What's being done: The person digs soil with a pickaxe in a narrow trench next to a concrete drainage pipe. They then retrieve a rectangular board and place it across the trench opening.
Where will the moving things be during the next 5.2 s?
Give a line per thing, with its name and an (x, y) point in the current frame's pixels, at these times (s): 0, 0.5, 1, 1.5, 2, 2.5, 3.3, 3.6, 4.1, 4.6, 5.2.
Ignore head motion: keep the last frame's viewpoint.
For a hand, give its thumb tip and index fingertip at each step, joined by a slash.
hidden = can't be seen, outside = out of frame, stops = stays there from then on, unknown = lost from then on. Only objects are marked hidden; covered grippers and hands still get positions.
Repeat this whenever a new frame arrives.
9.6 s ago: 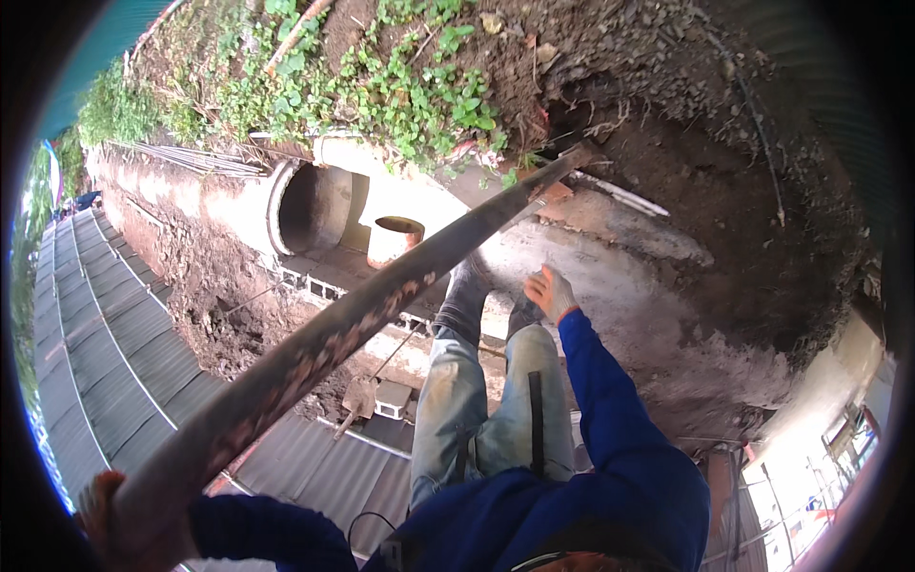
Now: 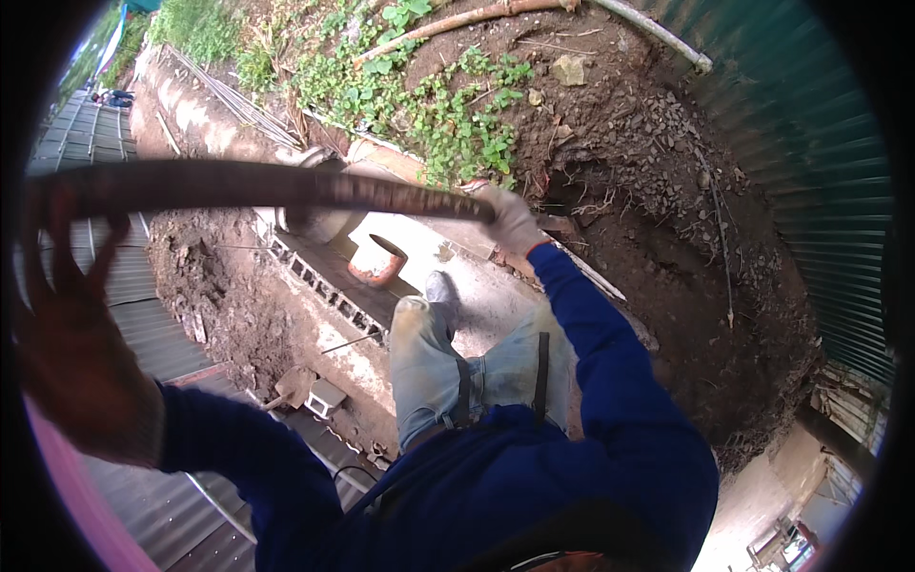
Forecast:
long rusty metal digging bar: (365, 194) (471, 422) (409, 524) outside (427, 570) (351, 422) (288, 403) (279, 433) (264, 439) (241, 421) (171, 397)
right hand: (476, 218)/(479, 205) (517, 341)/(511, 330) (434, 486)/(397, 474) (476, 532)/(458, 530) (470, 479)/(454, 471) (441, 367)/(426, 353) (323, 400)/(319, 387) (296, 439)/(292, 425) (286, 442)/(284, 430) (261, 419)/(256, 405) (224, 362)/(216, 348)

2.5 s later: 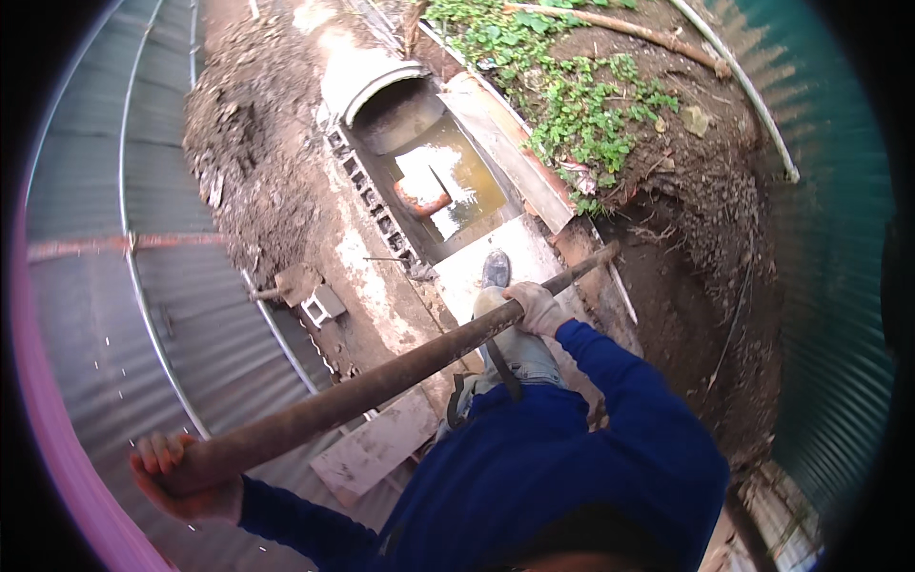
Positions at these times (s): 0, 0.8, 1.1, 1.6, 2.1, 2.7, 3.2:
long rusty metal digging bar: (465, 337) (324, 297) (290, 327) (274, 329) (264, 301) (194, 246) (174, 190)
left hand: (141, 483)/(140, 458) (124, 293)/(130, 288) (125, 309)/(131, 311) (133, 321)/(134, 313) (137, 348)/(138, 343) (99, 317)/(101, 299) (74, 256)/(80, 250)
right hand: (513, 313)/(505, 295) (362, 306)/(361, 291) (308, 339)/(308, 323) (300, 340)/(302, 325) (291, 305)/(290, 288) (286, 225)/(281, 207) (267, 157)/(254, 138)

